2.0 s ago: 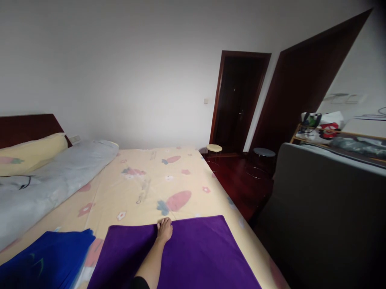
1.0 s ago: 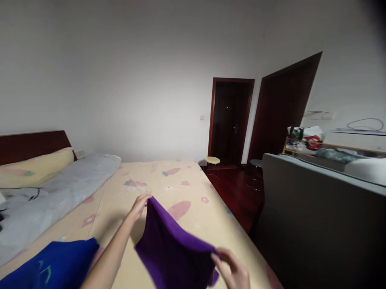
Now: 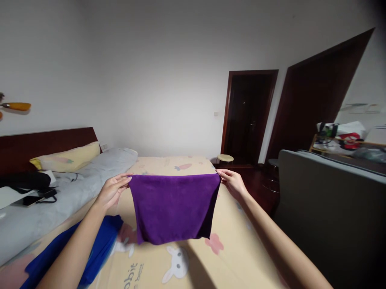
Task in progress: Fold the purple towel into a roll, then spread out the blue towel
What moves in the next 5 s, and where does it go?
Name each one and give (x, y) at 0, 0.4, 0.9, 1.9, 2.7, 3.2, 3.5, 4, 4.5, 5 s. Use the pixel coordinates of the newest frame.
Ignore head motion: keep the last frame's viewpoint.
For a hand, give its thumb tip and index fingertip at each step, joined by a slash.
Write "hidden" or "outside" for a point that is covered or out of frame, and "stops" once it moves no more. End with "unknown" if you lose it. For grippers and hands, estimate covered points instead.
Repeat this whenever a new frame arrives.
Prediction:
purple towel: (174, 208) (176, 201) (175, 202) (175, 206) (173, 214) (172, 207) (174, 192) (182, 247) (182, 260) (183, 259)
left hand: (132, 179)/(133, 174) (136, 176)/(137, 172) (136, 175)/(134, 174) (137, 179)/(134, 179) (134, 183)/(135, 182) (141, 181)/(140, 182) (140, 182)/(142, 182) outside outside (172, 288)/(175, 267)
right hand: (217, 170)/(215, 172) (217, 170)/(216, 167) (214, 171)/(214, 168) (215, 175)/(216, 178) (215, 186)/(211, 186) (207, 180)/(205, 182) (210, 181)/(206, 180) (225, 279)/(223, 285) outside outside/(190, 272)

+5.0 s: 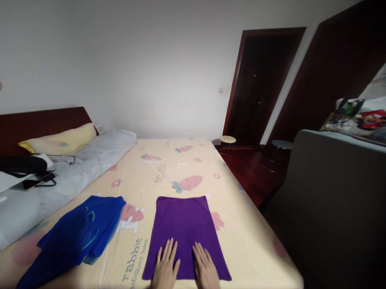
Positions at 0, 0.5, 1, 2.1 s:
left hand: (175, 259)/(178, 242) (161, 263)/(168, 243) (170, 258)/(172, 242) (182, 246)/(186, 231)
right hand: (196, 262)/(191, 246) (205, 261)/(202, 245) (202, 257)/(201, 241) (189, 245)/(186, 232)

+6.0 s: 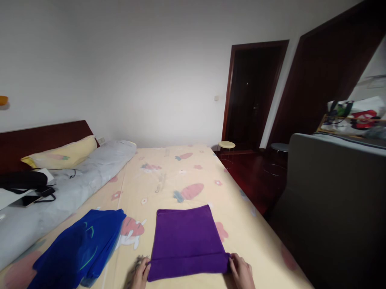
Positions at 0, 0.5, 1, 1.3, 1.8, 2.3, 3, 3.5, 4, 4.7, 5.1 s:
purple towel: (187, 244) (187, 246) (188, 246) (188, 245) (188, 246) (187, 252) (188, 245) (187, 245) (187, 250) (187, 246) (187, 245)
left hand: (149, 265)/(149, 262) (144, 278)/(151, 267) (182, 283)/(188, 267) (163, 288)/(167, 274) (146, 287)/(157, 276) outside/(150, 284) (182, 280)/(187, 264) (148, 284)/(157, 266) (148, 277)/(154, 269) (181, 276)/(188, 260) (154, 277)/(162, 260)
right hand: (228, 257)/(227, 261) (231, 266)/(228, 259) (195, 280)/(190, 274) (216, 276)/(213, 270) (227, 278)/(220, 265) (228, 277)/(228, 280) (195, 278)/(189, 267) (224, 275)/(219, 264) (222, 267)/(222, 266) (194, 275)/(188, 260) (219, 267)/(214, 255)

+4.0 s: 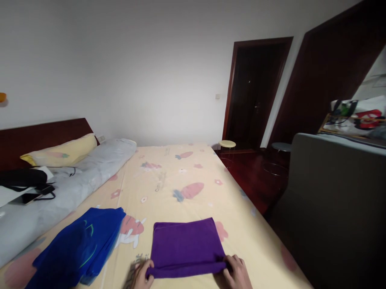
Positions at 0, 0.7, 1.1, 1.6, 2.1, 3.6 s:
purple towel: (186, 248) (187, 244) (186, 243) (186, 246) (184, 252) (183, 237)
left hand: (147, 274)/(154, 267) (181, 274)/(188, 258) (154, 275)/(161, 257) (152, 272)/(160, 260) (148, 259)/(152, 248) (155, 239)/(157, 234)
right hand: (222, 266)/(221, 265) (193, 273)/(188, 258) (219, 266)/(213, 253) (223, 266)/(217, 260) (218, 251)/(215, 243) (215, 235)/(208, 226)

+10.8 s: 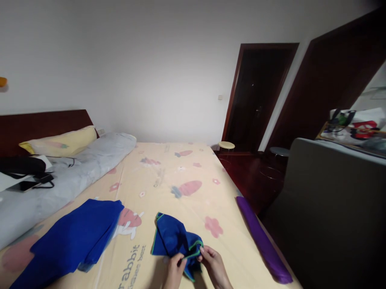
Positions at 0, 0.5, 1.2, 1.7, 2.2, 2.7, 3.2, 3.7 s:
blue towel with green trim: (176, 242) (191, 238) (189, 242) (187, 243) (186, 246) (185, 242) (188, 249) (187, 241)
left hand: (188, 257)/(187, 262) (159, 226)/(160, 226) (132, 215)/(138, 208) (126, 217)/(129, 212) (117, 213)/(121, 210) (96, 216)/(99, 212) (95, 214)/(95, 212) (133, 203)/(133, 207)
right hand: (200, 247)/(199, 256) (226, 230)/(224, 235) (243, 223)/(238, 215) (241, 221)/(240, 220) (250, 230)/(249, 231) (280, 228)/(279, 225) (278, 220)/(277, 216) (237, 203)/(236, 207)

